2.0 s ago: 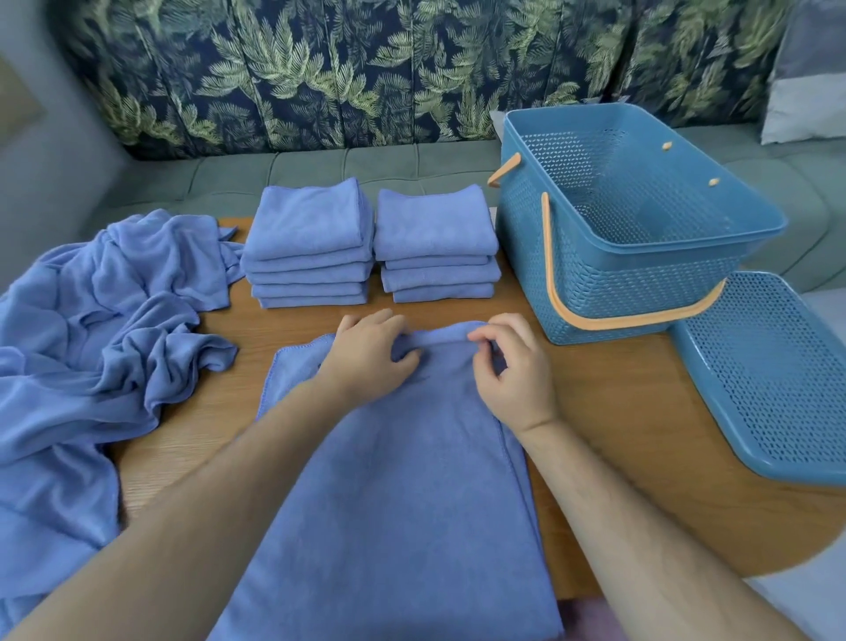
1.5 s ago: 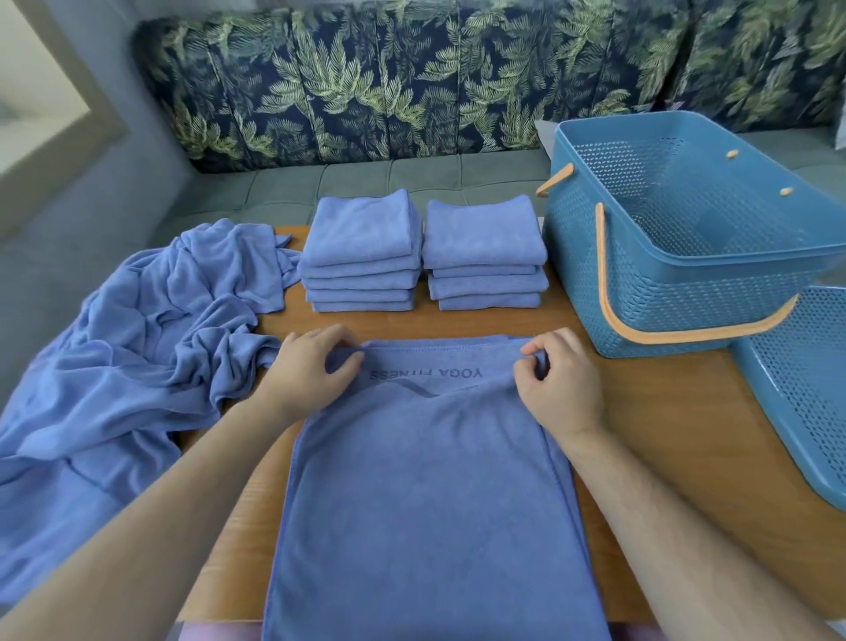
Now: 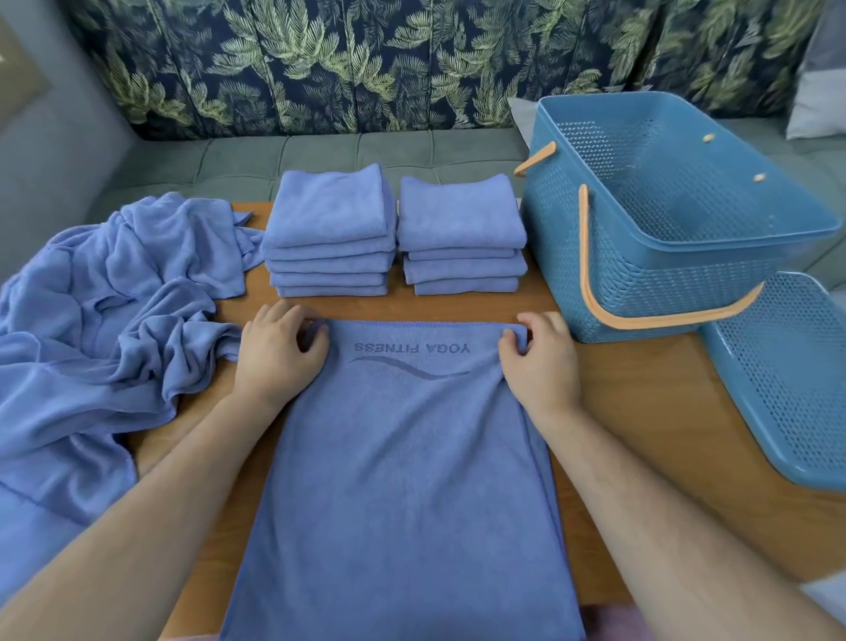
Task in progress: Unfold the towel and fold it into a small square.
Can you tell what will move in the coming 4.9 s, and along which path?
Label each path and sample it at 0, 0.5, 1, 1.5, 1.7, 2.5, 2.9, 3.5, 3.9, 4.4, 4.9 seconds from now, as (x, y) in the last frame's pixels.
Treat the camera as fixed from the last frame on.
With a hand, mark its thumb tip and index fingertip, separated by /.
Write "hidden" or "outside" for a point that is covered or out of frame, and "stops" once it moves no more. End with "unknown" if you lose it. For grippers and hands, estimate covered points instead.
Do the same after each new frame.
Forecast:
blue Yoga Fitness towel: (407, 469) (406, 460) (404, 463) (385, 449) (366, 389) (341, 301) (363, 254) (386, 448) (391, 476) (390, 406) (391, 396)
left hand: (319, 329)/(317, 327) (313, 320)/(311, 321) (310, 319)/(302, 323) (227, 278)/(215, 258) (165, 206)/(170, 197) outside outside (216, 433)/(204, 444) (230, 455)/(226, 463) (262, 346)/(260, 353) (280, 342)/(272, 344)
right hand: (512, 332)/(518, 322) (522, 322)/(515, 323) (516, 327)/(519, 325) (531, 281)/(528, 262) (551, 205)/(548, 197) outside outside (560, 440)/(566, 434) (562, 450)/(561, 443) (507, 341)/(509, 342) (491, 335)/(502, 334)

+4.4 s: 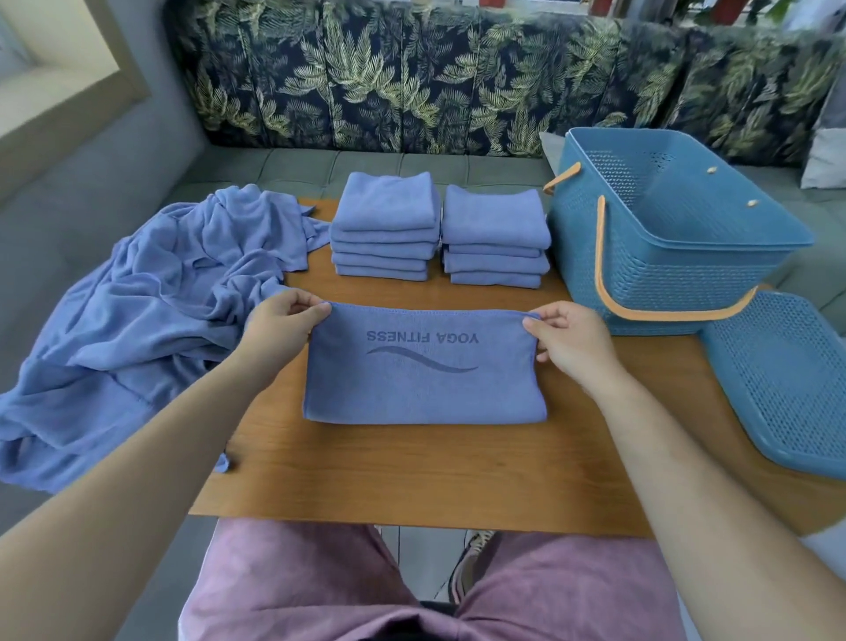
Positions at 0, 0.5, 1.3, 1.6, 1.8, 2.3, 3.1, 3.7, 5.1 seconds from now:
blue Yoga Fitness towel: (426, 363) (424, 362) (420, 364) (428, 362) (432, 376) (435, 379) (436, 414) (437, 456) (437, 393)
left hand: (328, 302)/(324, 309) (336, 307)/(328, 309) (364, 336)/(358, 309) (412, 343)/(428, 337) (406, 357)/(400, 358) (399, 375)/(412, 343) (392, 537)/(400, 458) (371, 477)/(364, 445) (427, 398)/(434, 365)
right hand: (527, 320)/(530, 321) (514, 318)/(523, 320) (477, 352)/(490, 325) (416, 384)/(430, 364) (464, 373)/(442, 343) (467, 386)/(471, 350) (468, 530)/(457, 460) (508, 480)/(522, 470) (444, 400)/(444, 364)

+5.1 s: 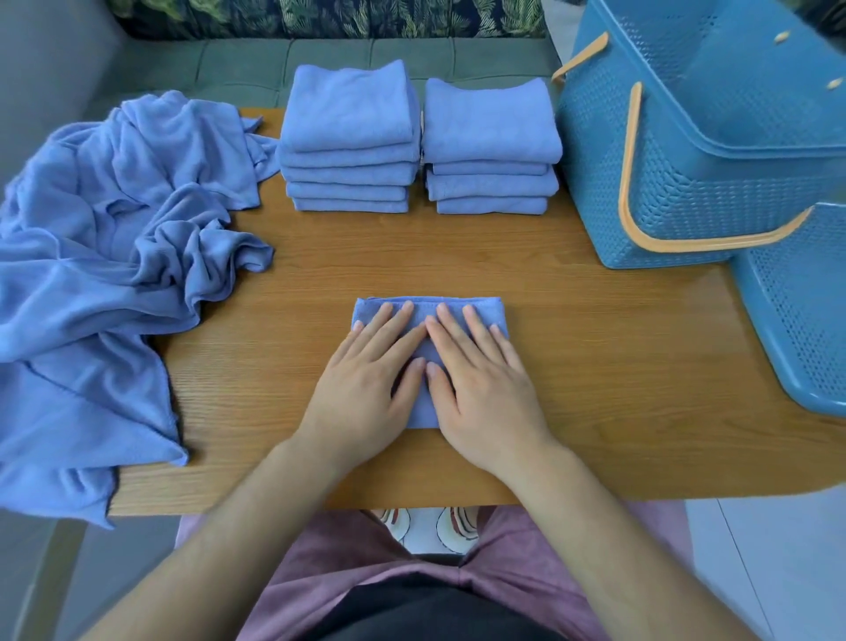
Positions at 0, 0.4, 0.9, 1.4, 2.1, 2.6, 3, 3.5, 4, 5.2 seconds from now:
blue Yoga Fitness towel: (427, 359) (430, 362) (449, 335) (496, 73) (498, 103) stops
blue Yoga Fitness towel: (145, 278) (145, 278) (145, 278) (145, 278) (145, 278) (145, 278) (145, 278) (149, 300) (287, 320) (420, 325)
left hand: (416, 364)/(422, 322) (400, 391)/(377, 346) (399, 362)/(403, 307) (452, 85)/(446, 28) (465, 198)/(482, 130) (375, 227)/(384, 197) (182, 295)/(185, 265) (195, 289)/(185, 293) (320, 278)/(331, 266) (334, 298)/(322, 301)
right hand: (436, 366)/(434, 320) (472, 394)/(486, 345) (494, 373)/(499, 319) (565, 105)/(553, 81) (504, 194)/(499, 129) (397, 221)/(389, 201) (219, 279)/(200, 254) (212, 259)/(220, 300) (363, 249)/(354, 246) (520, 307)/(531, 328)

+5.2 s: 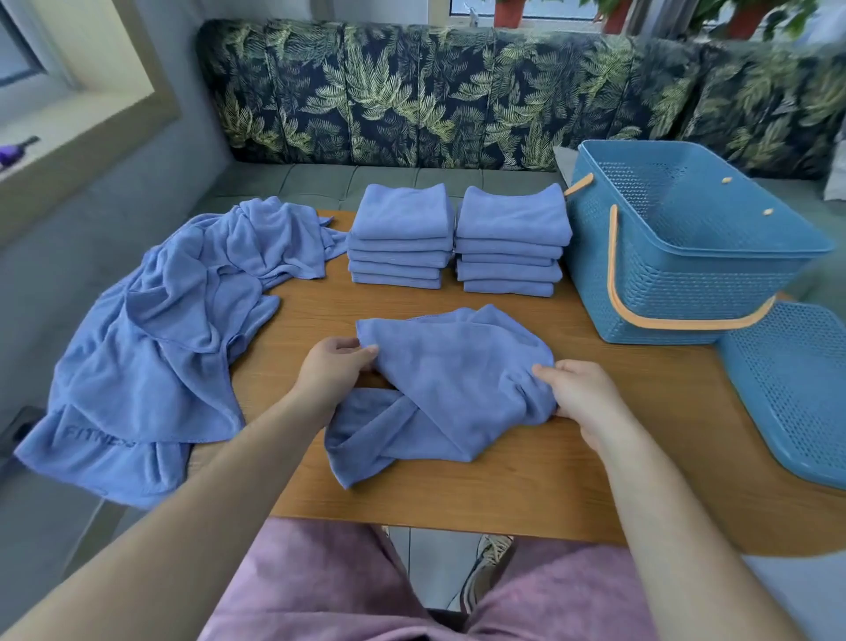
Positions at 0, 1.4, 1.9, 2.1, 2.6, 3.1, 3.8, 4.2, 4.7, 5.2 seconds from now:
blue Yoga Fitness towel: (443, 383) (447, 255) (452, 307) (444, 287) (457, 219) (446, 350) (445, 384) (443, 392) (441, 439) (443, 448)
left hand: (377, 345)/(365, 349) (274, 17)/outside (295, 45)/(289, 28) (325, 67)/(320, 58) (327, 135)/(323, 147) (358, 366)/(348, 386) (377, 383)/(368, 396) (439, 413)/(434, 371) (448, 416)/(446, 383) (387, 325)/(392, 319)
right hand: (529, 364)/(538, 383) (695, 71)/(707, 65) (682, 100)/(693, 56) (623, 135)/(634, 101) (617, 174)/(612, 170) (558, 389)/(553, 391) (537, 398)/(547, 424) (476, 424)/(487, 386) (466, 419)/(466, 387) (517, 337)/(509, 329)

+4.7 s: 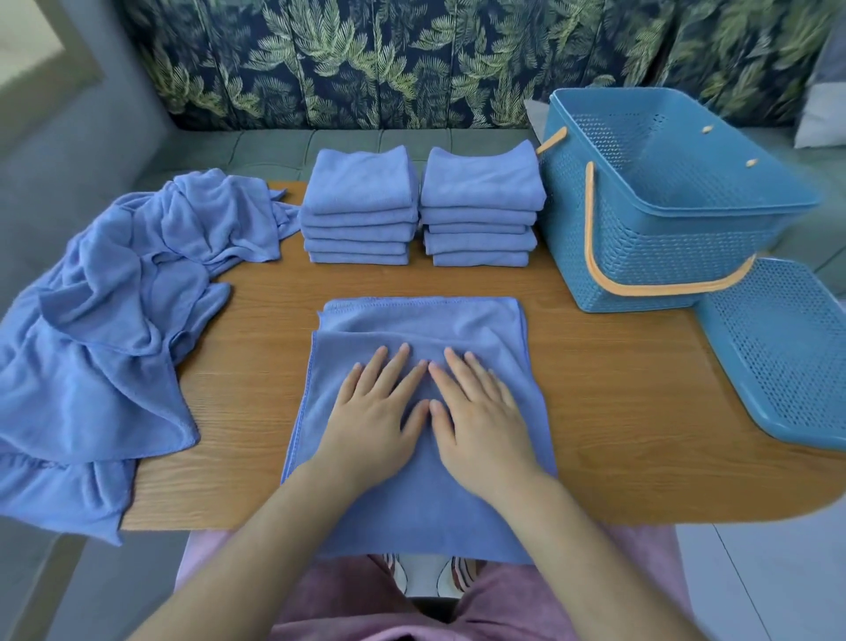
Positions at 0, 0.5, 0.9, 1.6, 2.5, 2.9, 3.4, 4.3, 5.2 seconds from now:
blue Yoga Fitness towel: (420, 420) (422, 425) (419, 412) (423, 400) (422, 399) (422, 400) (421, 398) (414, 396) (410, 434)
left hand: (422, 404)/(419, 367) (350, 310)/(356, 302) (342, 303)/(341, 305) (340, 293)/(343, 297) (328, 289)/(327, 289) (338, 299)/(328, 302) (327, 278)/(328, 283) (319, 254)/(321, 258) (270, 417)/(283, 418)
right hand: (441, 406)/(440, 370) (492, 314)/(483, 305) (499, 307)/(495, 305) (509, 295)/(505, 294) (508, 292)/(506, 295) (509, 290)/(505, 293) (513, 288)/(507, 288) (512, 270)/(512, 273) (544, 438)/(533, 441)

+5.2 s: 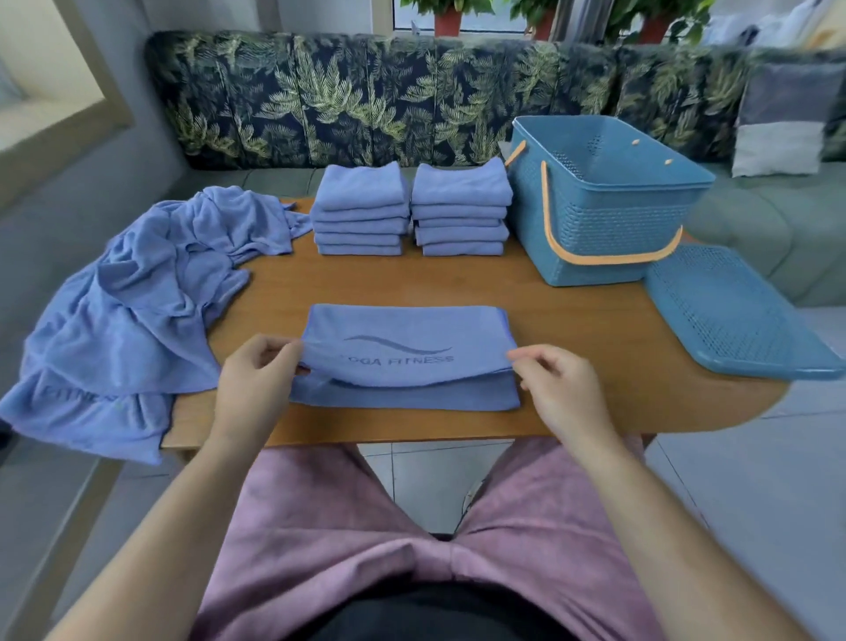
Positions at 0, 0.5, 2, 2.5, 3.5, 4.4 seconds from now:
blue Yoga Fitness towel: (407, 357) (407, 362) (422, 354) (422, 356) (423, 349) (425, 363)
left hand: (293, 345)/(303, 348) (290, 387)/(305, 377) (407, 359)/(409, 337) (416, 455)/(412, 375) (375, 362)/(365, 378) (370, 365)/(373, 337)
right hand: (516, 357)/(507, 359) (504, 400)/(507, 404) (433, 354)/(429, 339) (461, 444)/(438, 390) (475, 384)/(468, 375) (474, 369)/(472, 334)

